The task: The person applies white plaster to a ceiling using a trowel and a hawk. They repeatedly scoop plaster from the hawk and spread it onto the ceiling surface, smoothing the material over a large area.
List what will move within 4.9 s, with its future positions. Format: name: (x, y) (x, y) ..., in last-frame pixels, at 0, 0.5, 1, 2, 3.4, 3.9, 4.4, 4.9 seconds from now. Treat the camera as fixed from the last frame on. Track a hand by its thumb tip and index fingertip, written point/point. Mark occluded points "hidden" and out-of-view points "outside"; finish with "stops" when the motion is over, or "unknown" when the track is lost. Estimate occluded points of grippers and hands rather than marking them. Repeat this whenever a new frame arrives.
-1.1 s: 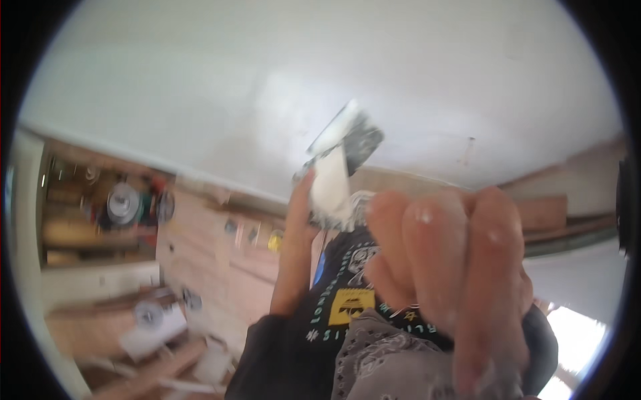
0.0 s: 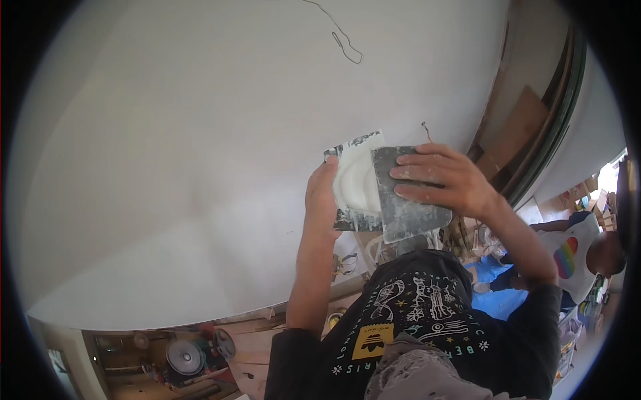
metal plate heaped with white plaster (hawk): (356, 183) (368, 188) (341, 206) (322, 249) (352, 242) (364, 215) (333, 246) (335, 247)
dark metal plastering trowel blade: (411, 192) (423, 192) (459, 118) outside hidden hidden outside outside
left hand: (331, 158)/(353, 155) (346, 156)/(368, 161) (317, 190)/(334, 189) (296, 248)/(307, 241) (327, 227)/(345, 219) (342, 195)/(360, 192) (307, 237)/(320, 229) (312, 247)/(327, 236)
right hand: (429, 196)/(408, 188) (438, 199)/(420, 195) (468, 132)/(462, 129) outside unknown

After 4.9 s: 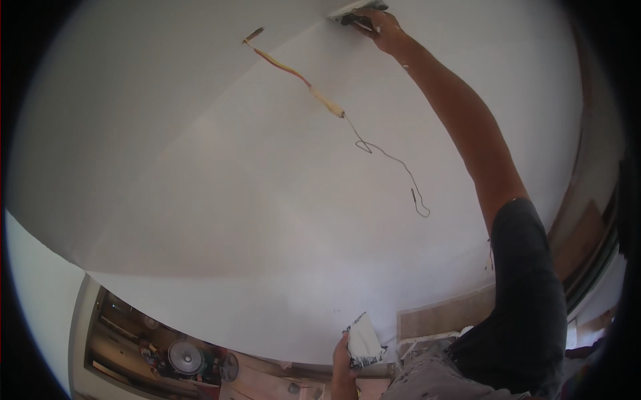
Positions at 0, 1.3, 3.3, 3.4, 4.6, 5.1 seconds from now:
metal plate heaped with white plaster (hawk): (364, 340) (401, 332) (376, 330) (376, 327) (371, 336) (383, 335)
dark metal plastering trowel blade: (356, 12) hidden (458, 58) (457, 46) outside hidden
left hand: (346, 334)/(362, 329) (390, 315)/(406, 315) (364, 318)/(377, 318) (362, 317)/(375, 317) (356, 323)/(368, 323) (370, 320)/(385, 324)

